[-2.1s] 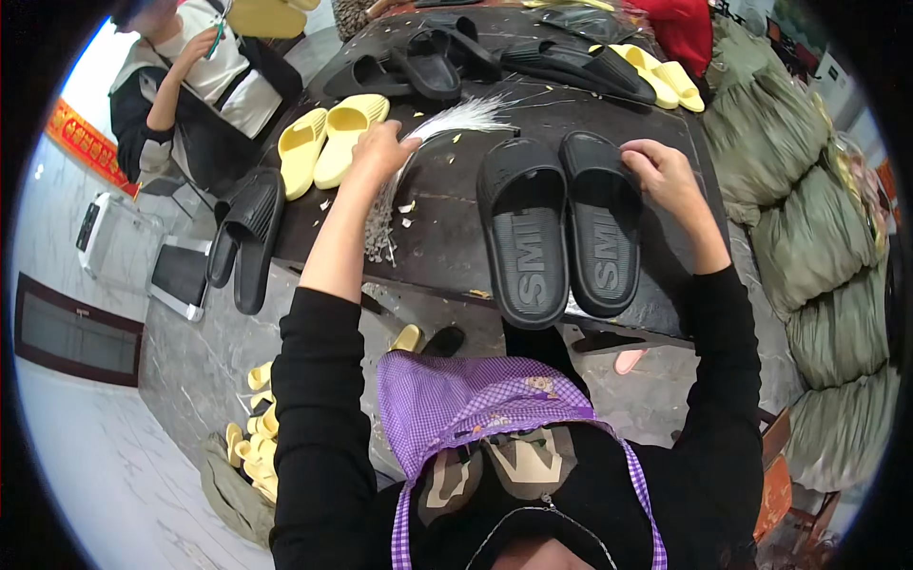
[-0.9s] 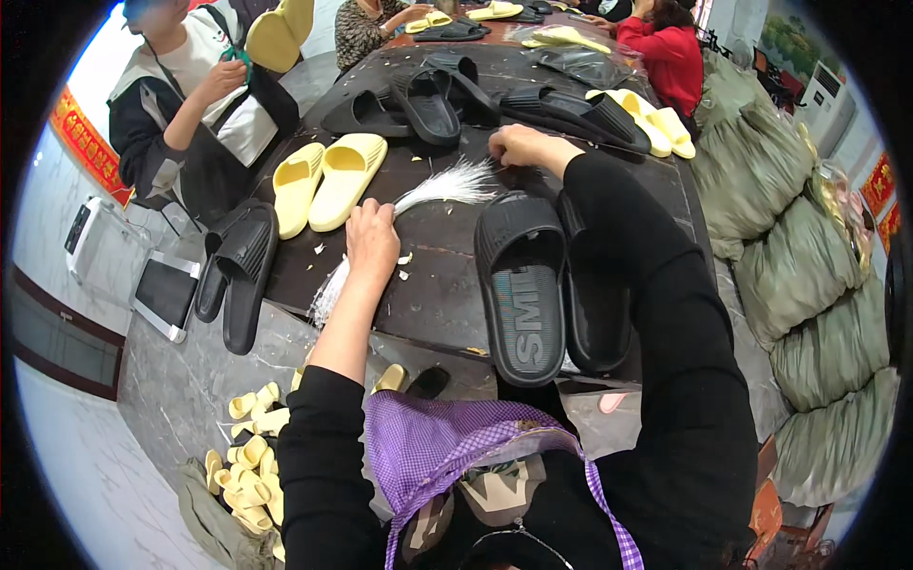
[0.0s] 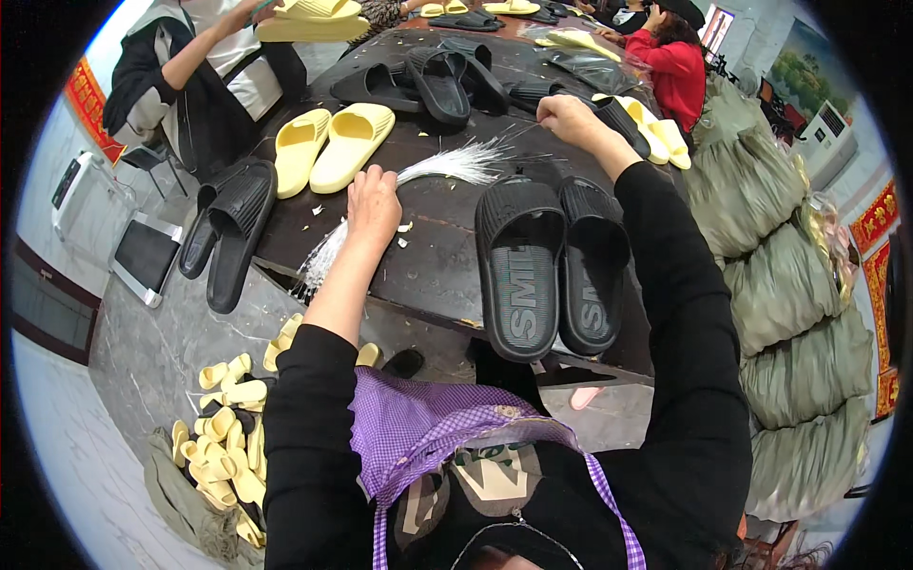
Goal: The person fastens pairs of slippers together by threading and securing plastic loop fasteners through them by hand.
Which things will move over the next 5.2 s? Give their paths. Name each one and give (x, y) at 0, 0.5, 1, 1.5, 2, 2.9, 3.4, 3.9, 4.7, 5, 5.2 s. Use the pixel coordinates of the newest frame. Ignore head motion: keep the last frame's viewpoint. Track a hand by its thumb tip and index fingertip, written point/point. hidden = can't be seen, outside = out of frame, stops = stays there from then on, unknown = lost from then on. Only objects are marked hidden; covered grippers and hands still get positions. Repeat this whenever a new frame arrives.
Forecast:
thin plastic loop fastener: (514, 134) (530, 127) (546, 116) (630, 105) (624, 199) (569, 332) (622, 271) (618, 254) (599, 256) (565, 236) (552, 239)
left hand: (390, 187)/(392, 180) (385, 189)/(391, 183) (387, 190)/(392, 186) (384, 187)/(387, 184) (479, 131)/(474, 110) (576, 314)/(576, 322) (596, 236)/(598, 238) (595, 218)/(599, 219) (590, 241)/(591, 240) (568, 237)/(571, 235) (558, 245)/(564, 247)
right hand: (544, 122)/(543, 118) (571, 112)/(569, 109) (589, 98)/(587, 97) (693, 95)/(690, 90) (697, 124)/(693, 119) (644, 201)/(637, 195) (629, 181)/(624, 178) (574, 175)/(582, 184) (575, 171)/(580, 170) stops

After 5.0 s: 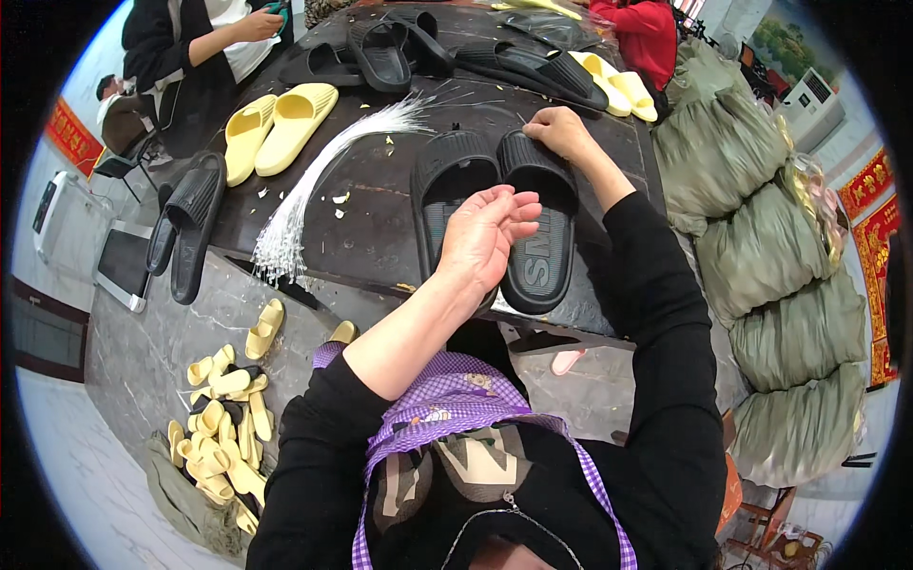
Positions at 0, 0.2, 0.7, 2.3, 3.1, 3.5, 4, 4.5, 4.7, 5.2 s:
black slipper: (447, 209) (447, 209) (447, 209) (441, 220) (430, 264) stops
black slipper: (539, 222) (541, 224) (544, 246) (524, 230) (514, 268) (510, 276) (510, 275) (514, 276) (517, 274) (519, 270)
thin plastic loop fastener: (514, 192) (500, 196) (503, 210) (479, 187) (473, 180) (477, 178) stops
left hand: (508, 191)/(513, 189) (499, 201)/(507, 202) (497, 214)/(505, 219) (465, 174)/(468, 181) (465, 159)/(463, 156) (467, 154)/(471, 153) stops
right hand: (525, 130)/(530, 127) (530, 131)/(535, 130) (542, 149)/(548, 149) (483, 141)/(480, 135) (482, 154)/(483, 153) (490, 160)/(487, 161) (481, 159)/(478, 161) (481, 160)/(479, 161) (485, 159)/(484, 159) (490, 153)/(491, 154)

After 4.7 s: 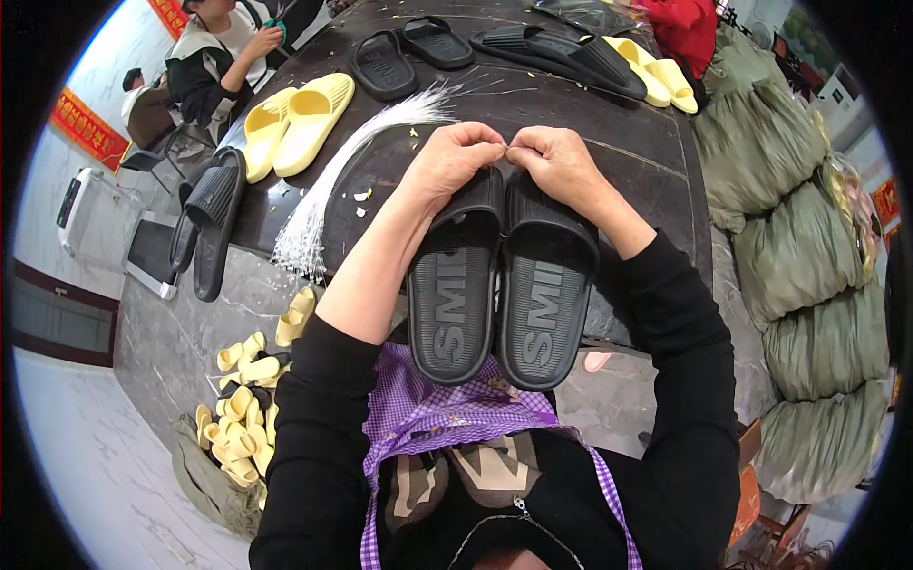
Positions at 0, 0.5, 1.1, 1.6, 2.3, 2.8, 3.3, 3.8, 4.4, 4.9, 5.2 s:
black slipper: (455, 275) (458, 273) (457, 269) (437, 242) (280, 74) stops
black slipper: (548, 278) (551, 273) (556, 269) (545, 236) (346, 60) stops
black slipper: (592, 63) (592, 63) (592, 63) (592, 63) (574, 58) (586, 66) (547, 204) (512, 225) (512, 225) (498, 246) (507, 216)
black slipper: (516, 44) (516, 44) (516, 44) (516, 44) (516, 44) (516, 44) (516, 44) (516, 44) (524, 53) (572, 89) (568, 170)
left hand: (500, 150)/(503, 147) (500, 150)/(503, 147) (421, 289)/(402, 272) (413, 312)/(412, 312) (277, 244)/(291, 239) (275, 318)/(282, 309) (412, 295)/(403, 259) (426, 265)/(409, 224) (468, 287)/(483, 263) (421, 216)/(436, 221) (475, 136)/(465, 147)
right hand: (514, 154)/(513, 153) (519, 147)/(520, 147) (616, 266)/(612, 223) (585, 202)/(579, 162) (585, 48)/(580, 40) (593, 57)/(597, 54) (577, 100)/(571, 102) (555, 110)/(548, 97) (513, 64)/(514, 58) (563, 64)/(557, 62) (572, 153)/(561, 143)

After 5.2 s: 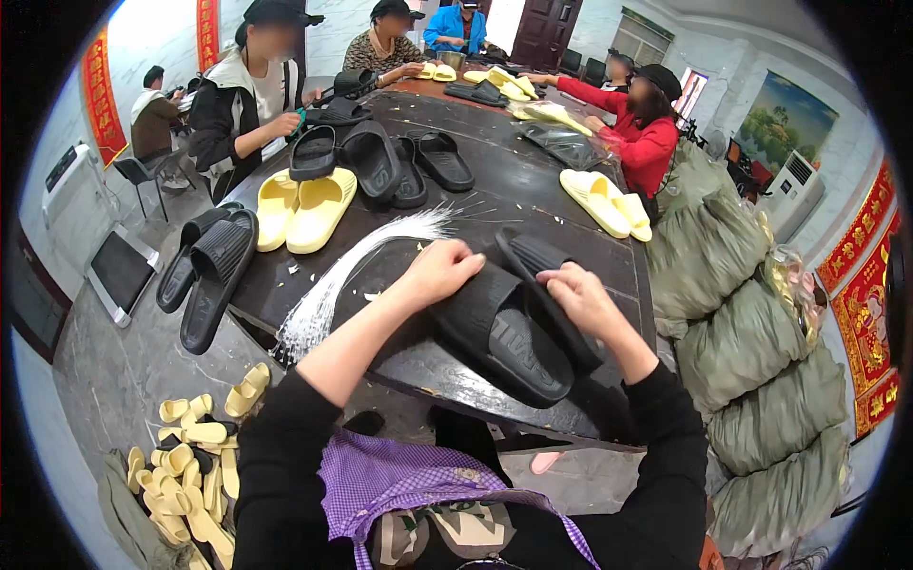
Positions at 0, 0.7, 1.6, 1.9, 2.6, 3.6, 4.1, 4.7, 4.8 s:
black slipper: (549, 296) (529, 350) (554, 366) stops
thin plastic loop fastener: hidden hidden hidden hidden hidden (427, 240) (492, 211) (528, 315) (529, 327)
left hand: (478, 260)/(466, 267) (445, 226)/(441, 228) (367, 255)/(361, 252) (365, 255)/(365, 258) (369, 280)/(368, 282) (364, 257)/(361, 256) (355, 243)/(350, 239) (517, 323)/(527, 310) (514, 332)/(524, 319)
right hand: (553, 282)/(544, 272) (561, 313)/(552, 300) (569, 294)/(560, 287) (573, 288)/(564, 280) (391, 274)/(382, 265) (453, 226)/(451, 229) (557, 214)/(556, 216) (542, 323)/(546, 322) (548, 339)/(549, 336)

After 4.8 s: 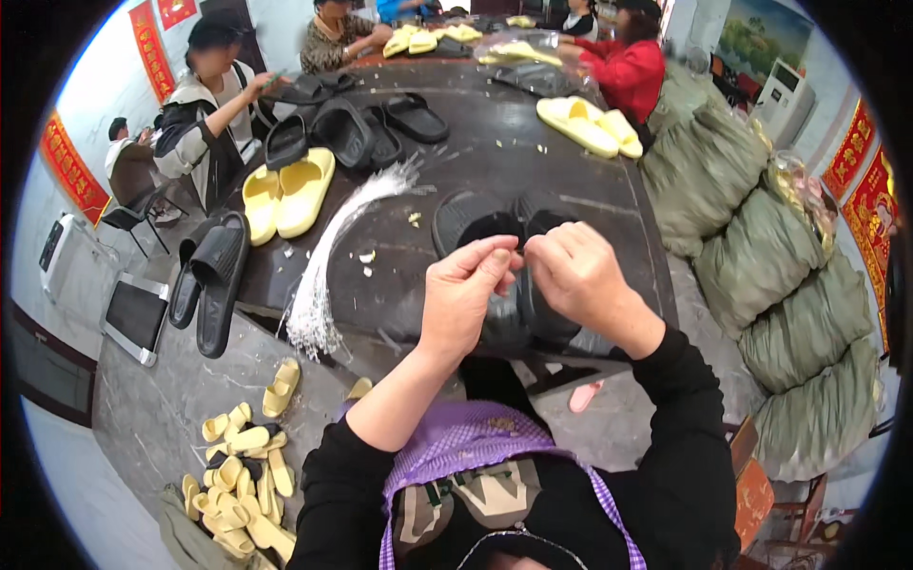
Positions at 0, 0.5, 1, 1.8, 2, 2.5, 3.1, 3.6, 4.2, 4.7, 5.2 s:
black slipper: (478, 245) (478, 245) (478, 245) (478, 245) (478, 245) (478, 245) (478, 245) (478, 245) (478, 245) (478, 245) (463, 264)
black slipper: (551, 271) (551, 271) (551, 271) (562, 266) (561, 268) (561, 268) (563, 268) (558, 272) (557, 308) (549, 295) (536, 271)
thin plastic loop fastener: (521, 249) (549, 315) (523, 255) (554, 241) (560, 239) (564, 244) (561, 234) (539, 236) (524, 250) (515, 248) (494, 232)
left hand: (506, 257)/(514, 243) (538, 315)/(554, 309) (540, 262)/(552, 260) (550, 237)/(553, 235) (557, 236)/(561, 234) (569, 240)/(575, 239) (564, 232)/(570, 230) (543, 236)/(555, 239) (515, 242)/(523, 245) (495, 228)/(499, 232) (476, 224)/(482, 222)
right hand: (544, 259)/(542, 255) (576, 315)/(576, 310) (573, 261)/(566, 249) (551, 180)/(553, 187) (546, 181)/(549, 187) (536, 184)/(535, 192) (539, 185)/(536, 189) (531, 194)/(528, 190) (554, 219)/(554, 216) (536, 203)/(536, 200) (482, 180)/(481, 182)

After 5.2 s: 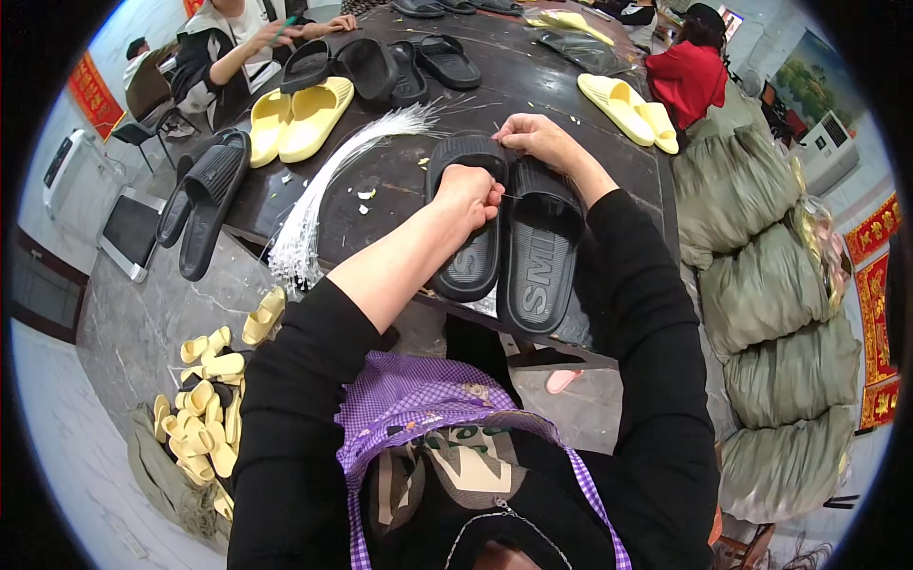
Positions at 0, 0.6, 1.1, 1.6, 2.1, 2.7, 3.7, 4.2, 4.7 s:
black slipper: (466, 221) (460, 233) (468, 222) (439, 253) (443, 256) stops
black slipper: (542, 245) (517, 266) (518, 256) (503, 284) (504, 292) stops
thin plastic loop fastener: (506, 195) (500, 208) (518, 180) (507, 178) (511, 188) stops
left hand: (489, 182)/(496, 182) (481, 195)/(487, 195) (483, 172)/(483, 169) (502, 170)/(499, 165) (507, 176)/(508, 175) (507, 167)/(511, 167) (512, 175)/(517, 171) (509, 176)/(514, 176) (510, 179)/(513, 178)
right hand: (504, 139)/(503, 140) (505, 154)/(506, 154) (530, 138)/(528, 137) (515, 152)/(514, 150) (532, 161)/(532, 162) (527, 170)/(526, 172) (526, 175)/(529, 175) stops

